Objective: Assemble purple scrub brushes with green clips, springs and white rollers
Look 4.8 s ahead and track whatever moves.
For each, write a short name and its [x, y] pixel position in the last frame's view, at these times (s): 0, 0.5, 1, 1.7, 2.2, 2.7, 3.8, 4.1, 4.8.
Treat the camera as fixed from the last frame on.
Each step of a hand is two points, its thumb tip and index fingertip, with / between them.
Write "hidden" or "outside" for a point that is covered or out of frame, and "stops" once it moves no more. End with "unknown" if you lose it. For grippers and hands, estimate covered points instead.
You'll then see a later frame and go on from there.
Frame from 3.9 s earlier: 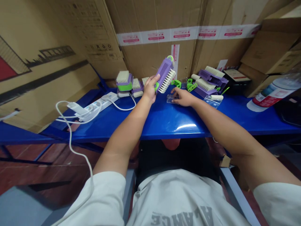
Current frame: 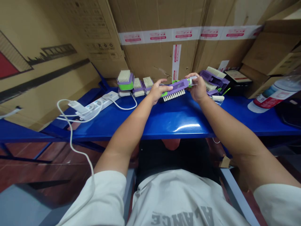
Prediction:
clear plastic cap: [193, 82] [193, 82] [193, 82] [192, 83] [191, 83] [190, 84] [189, 85] [189, 86] [187, 87]
left hand: [173, 88]/[168, 80] [173, 88]/[168, 81] [172, 89]/[168, 81] [172, 89]/[168, 81] [173, 89]/[168, 81] [173, 89]/[168, 81] [170, 85]/[167, 81] [170, 81]/[166, 78] [173, 89]/[165, 81]
right hand: [191, 71]/[188, 79] [192, 73]/[188, 79] [190, 74]/[188, 79] [188, 74]/[187, 80] [187, 75]/[187, 80] [186, 76]/[186, 81] [185, 76]/[184, 81] [189, 68]/[181, 81] [182, 72]/[179, 80]

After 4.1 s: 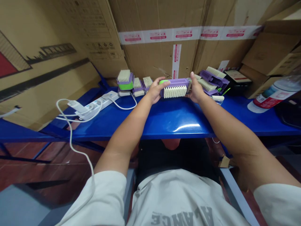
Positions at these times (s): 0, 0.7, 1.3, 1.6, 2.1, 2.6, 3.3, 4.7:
left hand: [170, 82]/[166, 78] [173, 89]/[166, 81] [173, 90]/[165, 79] [173, 90]/[165, 79] [173, 91]/[166, 81] [173, 91]/[166, 81] [172, 91]/[166, 81] [170, 96]/[169, 79]
right hand: [189, 68]/[181, 81] [182, 72]/[179, 80] [179, 78]/[180, 81] [178, 78]/[180, 81] [180, 81]/[182, 82] [179, 80]/[182, 83] [180, 79]/[183, 83] [184, 73]/[183, 81]

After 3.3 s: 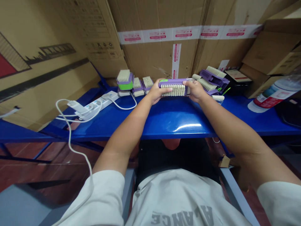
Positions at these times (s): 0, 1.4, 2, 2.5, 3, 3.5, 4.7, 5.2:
purple scrub brush with green clip: [173, 88] [177, 84] [171, 80] [157, 70] [149, 67] [142, 76] [142, 78] [141, 79]
clear plastic cap: [188, 87] [191, 84] [185, 77] [168, 62] [156, 55] [153, 74] hidden hidden
left hand: [172, 91]/[166, 80] [169, 95]/[168, 78] [169, 93]/[162, 78] [161, 74]/[153, 76] [150, 66]/[149, 75] [150, 70]/[142, 72] [154, 83]/[145, 69] [163, 92]/[164, 83]
right hand: [180, 79]/[183, 83] [184, 73]/[183, 80] [186, 73]/[184, 77] [190, 69]/[185, 77] [188, 70]/[184, 76] [189, 70]/[184, 75] [204, 65]/[206, 69] [199, 81]/[200, 81]

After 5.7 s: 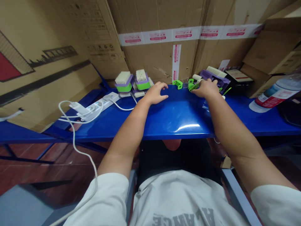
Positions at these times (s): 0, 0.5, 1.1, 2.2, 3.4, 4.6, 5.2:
purple scrub brush body: [203, 85] [201, 86] [195, 89] [198, 82] [192, 73] [201, 65] [201, 67]
left hand: [165, 97]/[167, 90] [166, 98]/[168, 92] [166, 100]/[168, 93] [166, 104]/[168, 98] [167, 104]/[170, 94] [172, 102]/[169, 88] [171, 95]/[170, 84]
right hand: [191, 92]/[198, 86] [188, 96]/[195, 87] [194, 95]/[190, 84] [197, 86]/[196, 77] [201, 68]/[197, 71] [211, 64]/[201, 69] [210, 64]/[201, 70]

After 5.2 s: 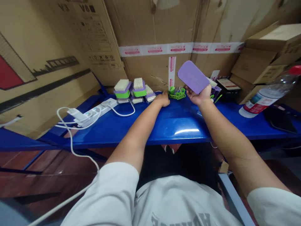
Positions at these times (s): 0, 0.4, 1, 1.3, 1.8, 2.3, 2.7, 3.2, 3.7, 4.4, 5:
green plastic clip: [172, 92] [168, 90] [171, 95] [167, 94] [167, 94] [167, 94] [169, 94] [166, 95] [167, 94] [171, 98] [168, 99]
left hand: [168, 101]/[166, 90] [168, 100]/[169, 93] [169, 102]/[169, 98] [163, 102]/[163, 96] [163, 100]/[163, 93] [164, 100]/[162, 94] [165, 99]/[164, 93] [163, 100]/[163, 101] [167, 101]/[167, 94] [169, 99]/[169, 98] [167, 94]/[167, 92]

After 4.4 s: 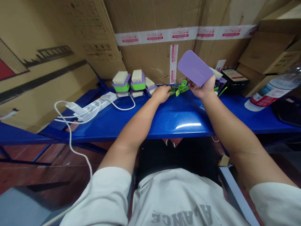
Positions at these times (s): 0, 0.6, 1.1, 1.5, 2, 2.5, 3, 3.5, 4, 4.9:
green plastic clip: [172, 90] [169, 92] [168, 91] [169, 94] [170, 87] [169, 89] [168, 90] [167, 92] [166, 87] [159, 76]
left hand: [170, 93]/[170, 91] [168, 87]/[168, 85] [163, 87]/[167, 83] [168, 84]/[171, 86] [172, 85]/[171, 83] [173, 94]/[175, 94] [176, 95]/[179, 86] [167, 98]/[167, 92] [167, 89]/[168, 89] [160, 73]/[159, 77]

